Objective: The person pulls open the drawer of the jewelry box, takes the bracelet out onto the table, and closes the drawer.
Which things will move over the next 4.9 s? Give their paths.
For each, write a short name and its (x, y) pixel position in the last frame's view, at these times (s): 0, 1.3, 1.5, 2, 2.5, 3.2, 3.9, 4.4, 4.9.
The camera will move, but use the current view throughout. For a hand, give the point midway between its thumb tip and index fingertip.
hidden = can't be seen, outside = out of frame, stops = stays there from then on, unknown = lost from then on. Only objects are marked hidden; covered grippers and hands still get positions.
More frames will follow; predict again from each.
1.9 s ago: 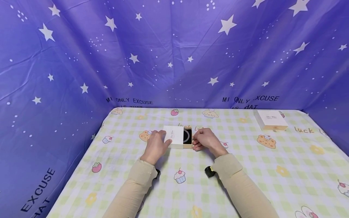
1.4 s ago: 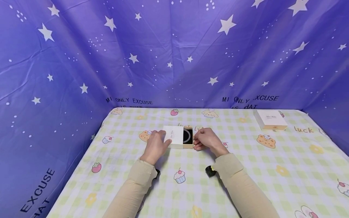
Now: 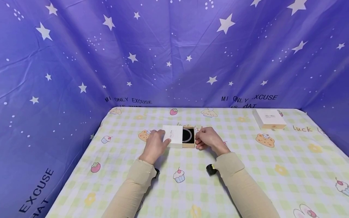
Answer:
right hand: (201, 138) (204, 139) (204, 139) (206, 139) (207, 139) (208, 138) (209, 137) (211, 132) (204, 127)

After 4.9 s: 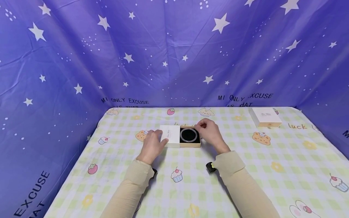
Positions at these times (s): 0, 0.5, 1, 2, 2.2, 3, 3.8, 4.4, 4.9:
right hand: (201, 126) (193, 130) (190, 132) (190, 135) (190, 135) (190, 135) (191, 134) stops

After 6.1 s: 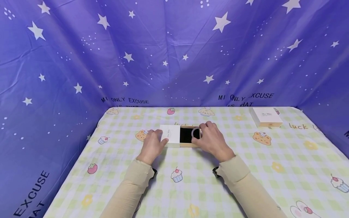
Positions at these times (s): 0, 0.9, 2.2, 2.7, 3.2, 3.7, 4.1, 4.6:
gray bangle bracelet: (198, 133) (207, 134) (211, 136) stops
right hand: (202, 134) (210, 135) (215, 138) stops

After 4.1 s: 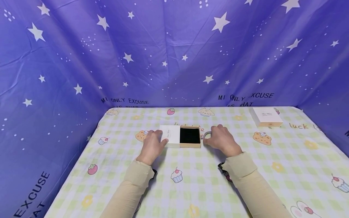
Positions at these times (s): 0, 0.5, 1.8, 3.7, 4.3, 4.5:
right hand: (213, 139) (213, 140) (213, 136) (206, 139) stops

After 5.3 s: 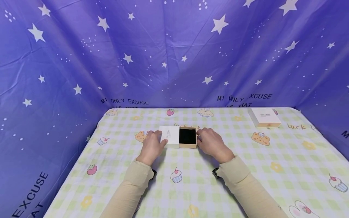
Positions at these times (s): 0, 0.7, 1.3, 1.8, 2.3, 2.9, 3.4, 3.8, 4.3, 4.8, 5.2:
right hand: (204, 141) (203, 141) (203, 141) (202, 141) (200, 142) (198, 143) (196, 144) (195, 144) (193, 144) (191, 146) (189, 145)

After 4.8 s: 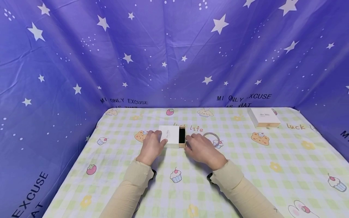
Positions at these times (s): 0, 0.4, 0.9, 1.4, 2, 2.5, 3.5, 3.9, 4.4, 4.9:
left hand: (168, 137) (168, 137) (168, 137) (169, 138) (169, 138) (168, 137) (168, 136) (169, 135) (176, 136) (189, 134)
right hand: (191, 146) (189, 144) (188, 145) (186, 147) (185, 148) (185, 149) (186, 149) (188, 148) (199, 142) (215, 139)

